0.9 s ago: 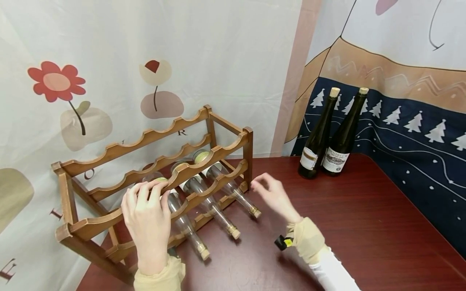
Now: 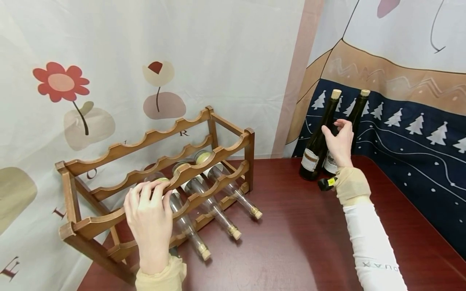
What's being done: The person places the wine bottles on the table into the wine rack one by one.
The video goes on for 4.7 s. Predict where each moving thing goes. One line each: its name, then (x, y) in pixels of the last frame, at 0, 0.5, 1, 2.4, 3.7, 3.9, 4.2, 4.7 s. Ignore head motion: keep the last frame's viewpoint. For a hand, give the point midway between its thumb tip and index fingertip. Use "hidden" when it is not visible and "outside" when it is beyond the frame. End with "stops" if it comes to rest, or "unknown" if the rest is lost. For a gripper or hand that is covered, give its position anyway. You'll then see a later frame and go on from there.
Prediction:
dark green wine bottle with white and gold label: (318, 143) (318, 143) (318, 142) (320, 151) (325, 167) (327, 170) (328, 175) (328, 180)
right hand: (326, 123) (325, 112) (323, 112) (321, 129) (339, 146) (344, 150) (349, 156) (348, 164)

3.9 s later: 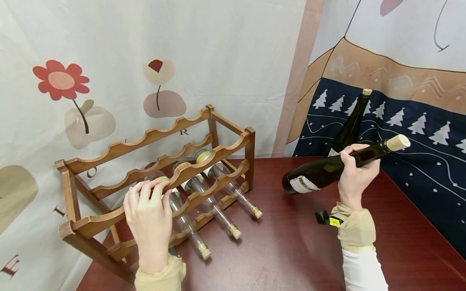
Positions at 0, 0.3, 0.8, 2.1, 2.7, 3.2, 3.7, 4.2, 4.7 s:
dark green wine bottle with white and gold label: (328, 171) (329, 175) (329, 181) (319, 186) (310, 190) (306, 191) (305, 191) (303, 191) (298, 190)
left hand: (161, 187) (161, 187) (173, 183) (255, 195) (269, 201) (270, 203) (270, 201) (266, 203) (262, 203)
right hand: (345, 150) (350, 156) (350, 164) (348, 167) (341, 169) (336, 171) (337, 169) (336, 169) (329, 166)

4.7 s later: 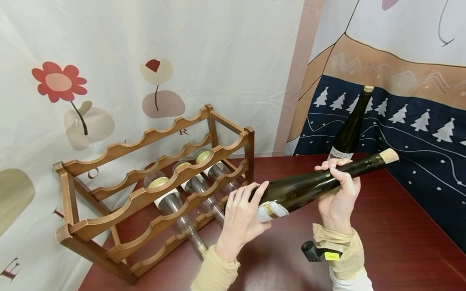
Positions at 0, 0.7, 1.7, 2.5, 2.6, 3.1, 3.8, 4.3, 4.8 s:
dark green wine bottle with white and gold label: (299, 190) (283, 185) (271, 187) (270, 196) (270, 196) (268, 198) (264, 198) (258, 204) (242, 216)
left hand: (262, 204) (251, 198) (242, 196) (243, 197) (243, 197) (242, 199) (238, 199) (236, 201) (194, 193)
right hand: (330, 166) (310, 166) (298, 178) (299, 191) (300, 194) (299, 200) (295, 200) (290, 211) (282, 225)

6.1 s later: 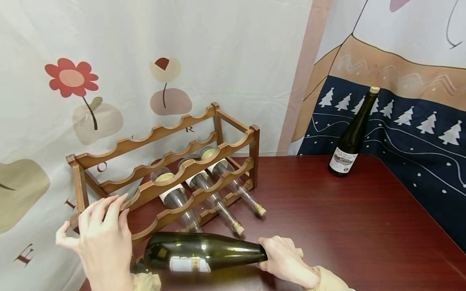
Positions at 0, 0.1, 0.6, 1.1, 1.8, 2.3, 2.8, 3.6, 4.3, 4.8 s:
dark green wine bottle with white and gold label: (215, 251) (212, 254) (200, 259) (189, 257) (174, 252) (165, 248) (158, 242) (152, 234) (152, 229) (151, 227)
right hand: (257, 262) (254, 266) (238, 278) (225, 281) (206, 282) (195, 284) (181, 281) (163, 274) (158, 270) (153, 266)

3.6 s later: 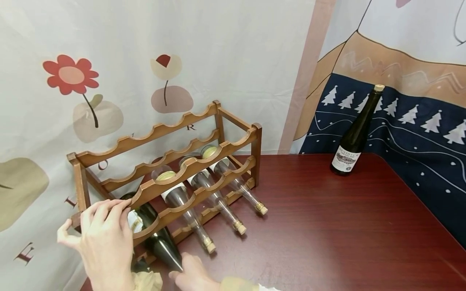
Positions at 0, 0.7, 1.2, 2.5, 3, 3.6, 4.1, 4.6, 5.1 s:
right hand: (164, 272) (160, 269) (155, 265) (159, 266) stops

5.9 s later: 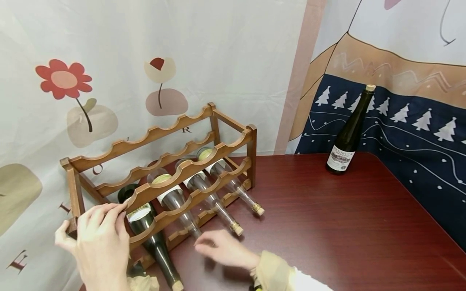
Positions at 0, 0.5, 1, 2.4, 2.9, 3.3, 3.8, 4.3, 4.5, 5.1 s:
dark green wine bottle with white picture label: (349, 136) (349, 136) (349, 136) (349, 136) (349, 136) (349, 137) (348, 142) (349, 146) (349, 148) (348, 151)
right hand: (189, 247) (274, 167) (338, 135) (359, 107) (355, 107) (353, 108) (350, 113) (357, 117) (359, 119) (361, 120)

